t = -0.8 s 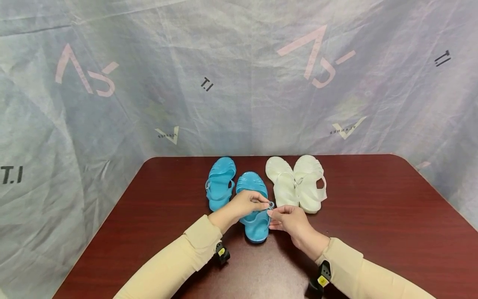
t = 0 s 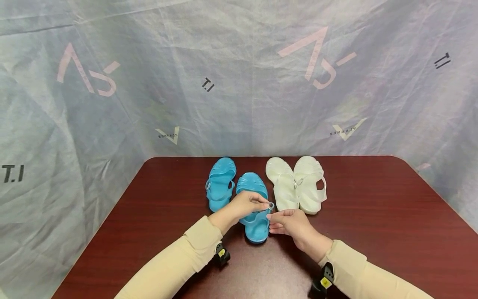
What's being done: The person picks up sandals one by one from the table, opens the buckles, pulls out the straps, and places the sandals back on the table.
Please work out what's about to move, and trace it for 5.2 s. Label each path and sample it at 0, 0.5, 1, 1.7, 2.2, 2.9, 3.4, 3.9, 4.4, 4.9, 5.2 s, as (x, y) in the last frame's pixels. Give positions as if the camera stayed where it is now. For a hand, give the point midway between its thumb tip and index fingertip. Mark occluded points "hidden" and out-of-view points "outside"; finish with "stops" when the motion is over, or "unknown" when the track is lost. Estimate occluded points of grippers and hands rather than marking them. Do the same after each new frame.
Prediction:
right hand: (269, 218) (269, 213) (272, 209) (274, 204) (275, 199) (273, 205) (273, 198) (275, 193) (273, 204) (264, 206) (264, 206)

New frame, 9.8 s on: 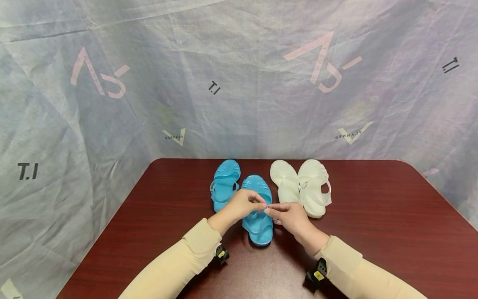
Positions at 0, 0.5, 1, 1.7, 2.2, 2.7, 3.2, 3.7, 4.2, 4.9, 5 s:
left hand: (267, 206) (266, 206) (266, 206) (266, 206) (261, 207) (258, 207) (257, 207) (264, 202) (270, 205) (265, 206) (264, 206)

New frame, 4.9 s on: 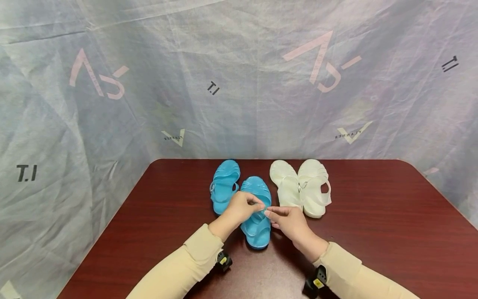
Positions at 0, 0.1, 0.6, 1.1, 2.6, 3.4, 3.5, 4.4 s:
blue sandal: (257, 213) (257, 213) (257, 213) (257, 213) (256, 208) (255, 205) (255, 205) (256, 199)
left hand: (265, 207) (264, 207) (248, 201) (242, 211) (250, 222) (250, 219) (250, 218) (246, 213)
right hand: (268, 211) (268, 211) (271, 212) (272, 222) (267, 222) (267, 218) (267, 217) (267, 211)

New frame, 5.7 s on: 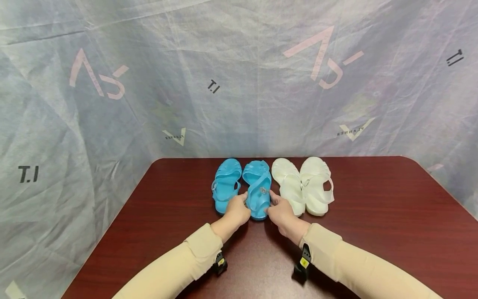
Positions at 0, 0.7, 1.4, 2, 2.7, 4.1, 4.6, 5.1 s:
left hand: (247, 202) (248, 198) (246, 196) (246, 187) (263, 176) (279, 183) (281, 186) (282, 188)
right hand: (269, 201) (269, 198) (269, 197) (268, 195) (272, 179) (298, 173) stops

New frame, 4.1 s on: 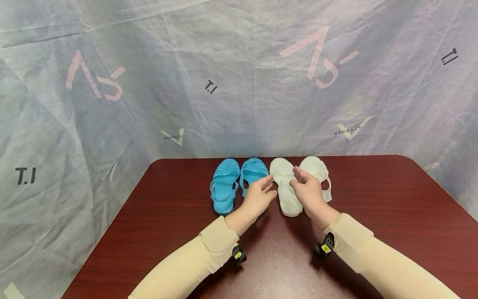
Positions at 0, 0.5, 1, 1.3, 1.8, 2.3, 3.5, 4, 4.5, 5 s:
left hand: (276, 183) (278, 186) (279, 188) (277, 188) (282, 190) (284, 192) (288, 199) (289, 201) (289, 203) (290, 206)
right hand: (295, 173) (298, 174) (298, 174) (303, 175) (301, 182) (301, 185) (298, 193) (297, 199) (296, 200) (296, 203)

